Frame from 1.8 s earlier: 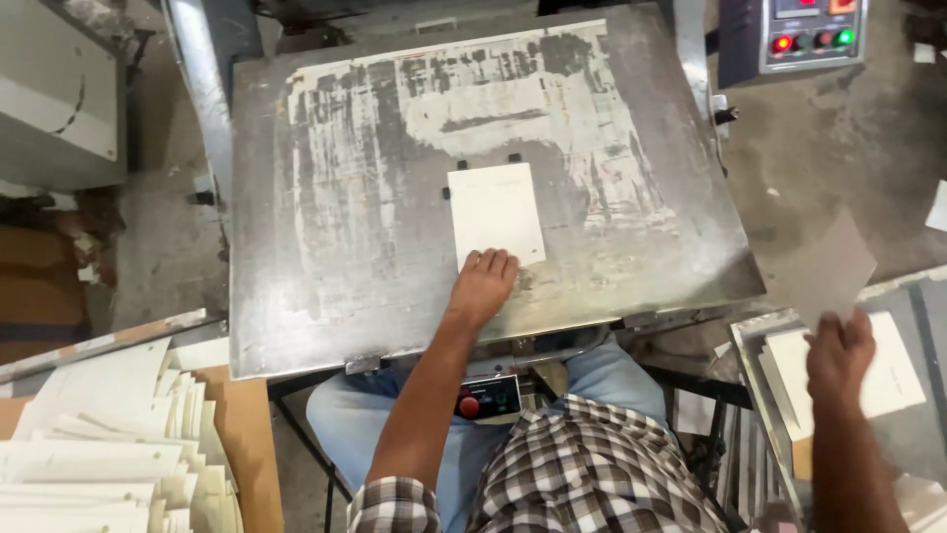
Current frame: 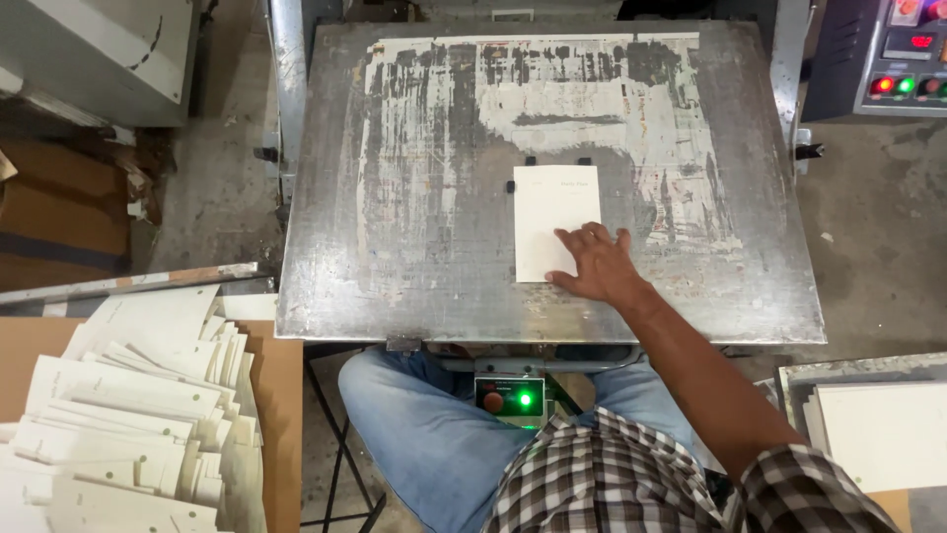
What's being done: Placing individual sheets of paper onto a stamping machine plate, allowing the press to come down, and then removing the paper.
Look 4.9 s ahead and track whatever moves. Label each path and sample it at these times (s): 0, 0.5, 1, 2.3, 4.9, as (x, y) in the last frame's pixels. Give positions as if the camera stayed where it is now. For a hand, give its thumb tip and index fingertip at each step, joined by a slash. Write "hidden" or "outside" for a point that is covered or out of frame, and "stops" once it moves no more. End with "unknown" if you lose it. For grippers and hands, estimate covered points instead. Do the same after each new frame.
white paper sheet: (556, 222) (564, 171) hidden (595, 81) hidden
white paper sheet: (888, 434) (888, 434) (888, 434) (882, 449) (546, 211)
right hand: (553, 279)/(563, 234) (555, 189)/(575, 155) (594, 300)/(600, 292) (814, 472)/(825, 452) (535, 247)/(553, 210)

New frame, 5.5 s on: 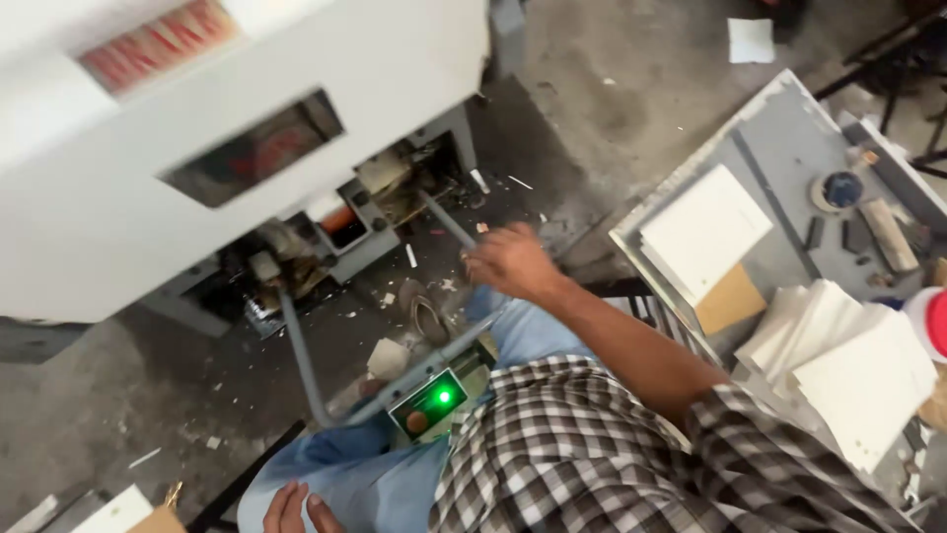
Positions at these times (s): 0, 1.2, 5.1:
left hand: (307, 492)/(300, 489) (347, 434)/(345, 417) (285, 498)/(265, 495)
right hand: (474, 270)/(473, 258) (697, 278)/(696, 258) (669, 279)/(686, 246)

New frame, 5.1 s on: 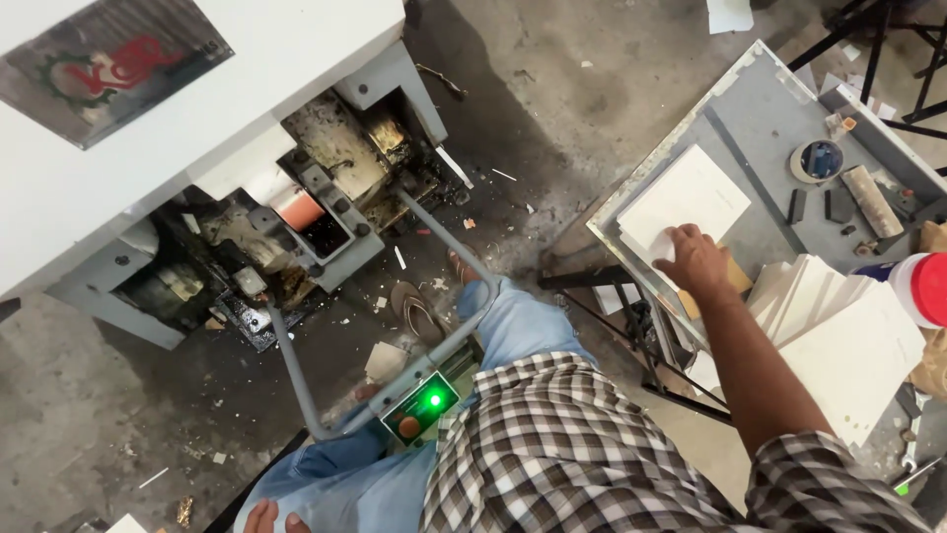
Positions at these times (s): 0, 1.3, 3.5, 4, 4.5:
white paper sheet: (685, 207) (697, 155) (326, 233) hidden hidden
white paper sheet: hidden (664, 222) (664, 222) (664, 222) (672, 203)
left hand: (284, 508)/(264, 506) (368, 292)/(360, 268) unknown
right hand: (655, 266)/(670, 232) (702, 191)/(695, 186) (338, 267)/(321, 219) (317, 236)/(303, 208) (628, 257)/(654, 218)

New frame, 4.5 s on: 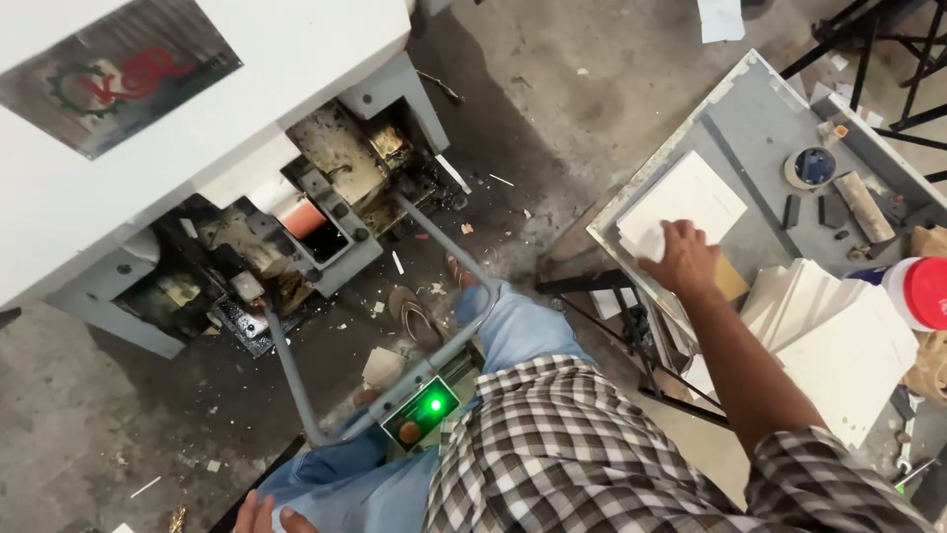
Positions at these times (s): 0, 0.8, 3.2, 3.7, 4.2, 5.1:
white paper sheet: (684, 210) (701, 216) (284, 271) (256, 243) hidden hidden
left hand: (281, 502)/(252, 497) (317, 440)/(308, 420) unknown
right hand: (637, 263)/(662, 224) (688, 264)/(679, 243) (386, 284)/(361, 255) (335, 259)/(325, 216) (548, 242)/(553, 225) (660, 271)/(670, 243)

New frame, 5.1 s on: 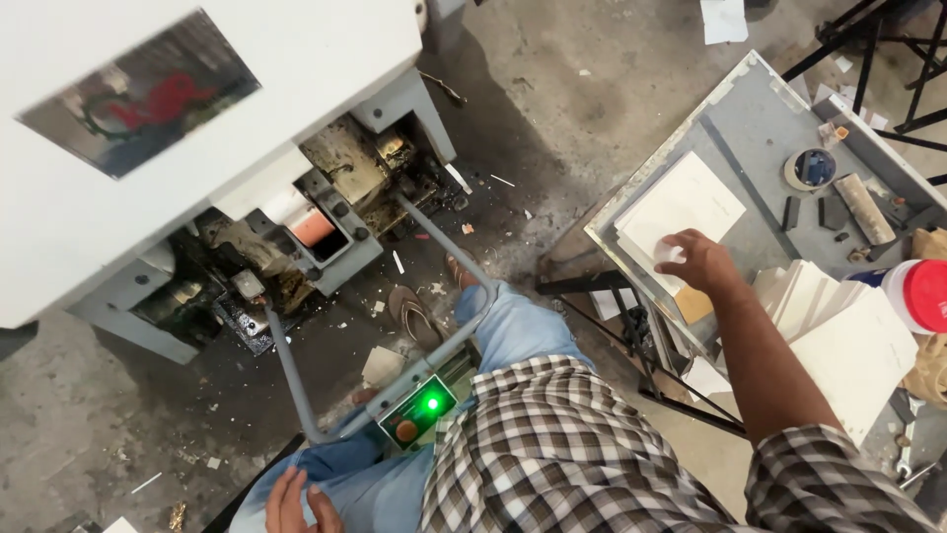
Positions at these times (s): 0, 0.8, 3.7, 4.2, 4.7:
white paper sheet: hidden hidden (668, 222) (672, 210) (685, 213)
left hand: (308, 486)/(298, 478) (373, 307)/(350, 284) unknown
right hand: (656, 268)/(665, 240) (682, 252)/(680, 228) (379, 286)/(376, 266) (634, 269)/(658, 225) (658, 270)/(664, 239)

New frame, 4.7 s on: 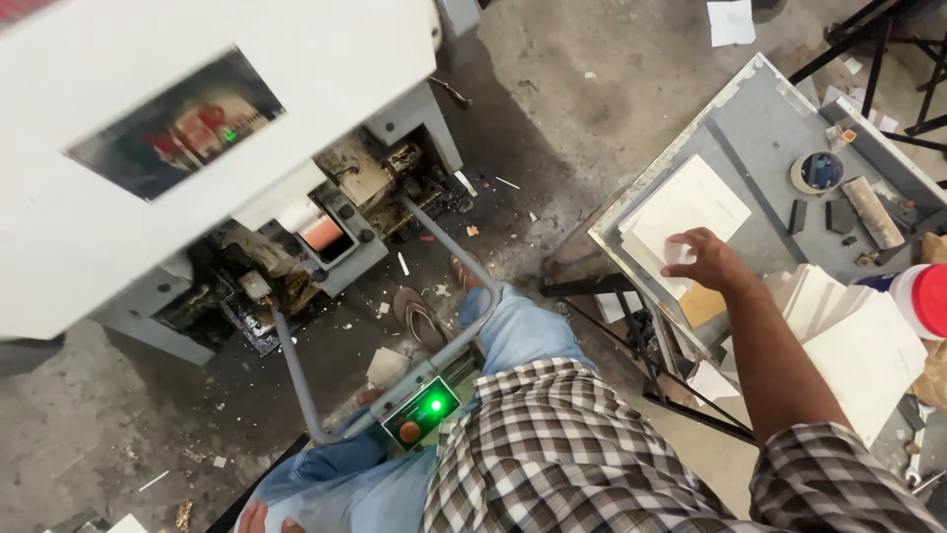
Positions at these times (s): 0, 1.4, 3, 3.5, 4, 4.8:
white paper sheet: (688, 215) (506, 130) (291, 249) hidden hidden hidden
right hand: (661, 272)/(668, 241) (560, 159)/(550, 151) (356, 279)/(345, 234) (403, 272)/(401, 251) (646, 262)/(670, 225) (665, 259)/(674, 233)

